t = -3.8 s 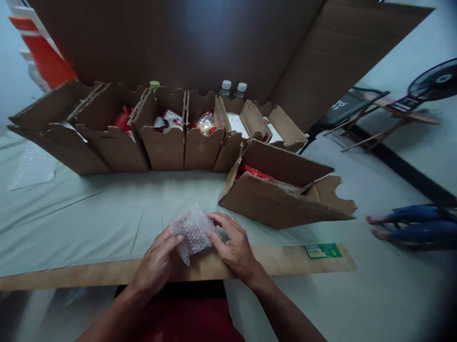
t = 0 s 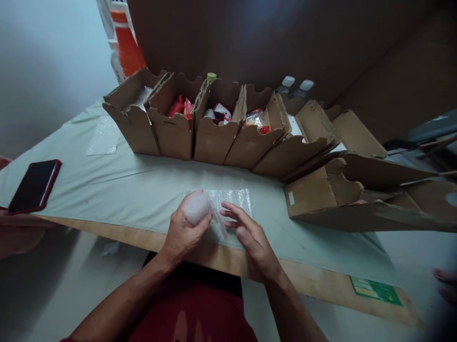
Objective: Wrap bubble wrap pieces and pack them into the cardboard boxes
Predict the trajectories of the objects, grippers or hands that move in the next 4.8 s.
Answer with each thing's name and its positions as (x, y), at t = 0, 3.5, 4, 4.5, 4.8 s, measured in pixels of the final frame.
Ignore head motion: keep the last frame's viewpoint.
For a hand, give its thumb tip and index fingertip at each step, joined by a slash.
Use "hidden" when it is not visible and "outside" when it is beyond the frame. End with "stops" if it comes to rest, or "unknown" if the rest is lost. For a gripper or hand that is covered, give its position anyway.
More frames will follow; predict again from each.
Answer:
clear bubble wrap piece: (204, 210) (231, 206) stops
left hand: (213, 215)/(206, 193) (212, 219)/(221, 211) stops

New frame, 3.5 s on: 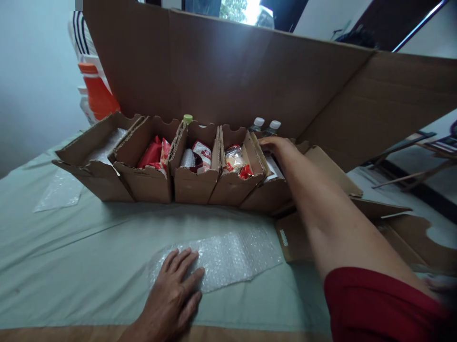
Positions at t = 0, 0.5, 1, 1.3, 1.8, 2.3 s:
clear bubble wrap piece: hidden hidden hidden (281, 120) (213, 339) (206, 311)
left hand: (196, 285)/(205, 272) (195, 284)/(205, 273) (192, 286)/(205, 272) (192, 288)/(205, 273) (191, 316)/(163, 255) (140, 308)/(147, 268)

